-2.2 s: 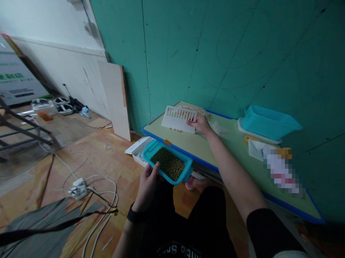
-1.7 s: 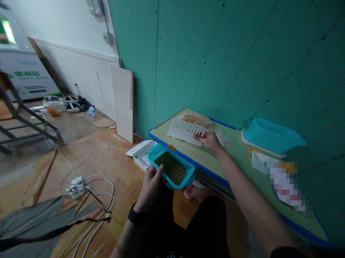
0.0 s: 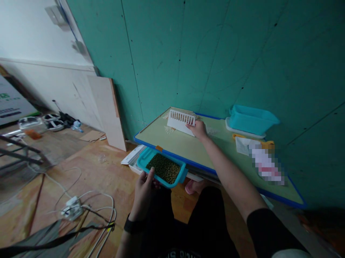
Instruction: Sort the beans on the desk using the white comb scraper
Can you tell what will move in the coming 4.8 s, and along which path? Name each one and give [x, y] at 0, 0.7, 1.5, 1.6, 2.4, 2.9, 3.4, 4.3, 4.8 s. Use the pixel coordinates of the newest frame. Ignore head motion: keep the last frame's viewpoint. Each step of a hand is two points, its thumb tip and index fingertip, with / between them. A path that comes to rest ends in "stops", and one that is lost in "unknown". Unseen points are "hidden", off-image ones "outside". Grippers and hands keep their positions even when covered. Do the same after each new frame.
white comb scraper: [181, 122] [179, 122] [175, 126] [174, 126] [172, 129] [172, 135] [166, 145] [182, 122] [177, 124]
right hand: [186, 125]/[188, 125] [184, 126]/[185, 126] [180, 128]/[182, 128] [180, 128]/[182, 128] [177, 131]/[179, 131] [178, 140]/[179, 141] [174, 152]/[172, 150] [187, 126]/[189, 127] [182, 128]/[183, 128]

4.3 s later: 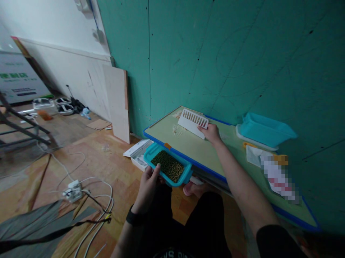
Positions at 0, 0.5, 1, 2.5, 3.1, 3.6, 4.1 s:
white comb scraper: [193, 123] [188, 124] [184, 126] [180, 132] [206, 144] [192, 145] [180, 146]
left hand: [161, 165]/[159, 170] [162, 165]/[159, 171] [161, 165]/[159, 171] [161, 165]/[160, 170] [161, 165]/[160, 170] [157, 163]/[156, 169] [155, 161]/[154, 166]
right hand: [198, 127]/[199, 128] [193, 129]/[194, 129] [189, 130]/[190, 131] [188, 136]/[189, 135] [212, 152]/[214, 156] [197, 155]/[196, 155] [187, 153]/[186, 150]

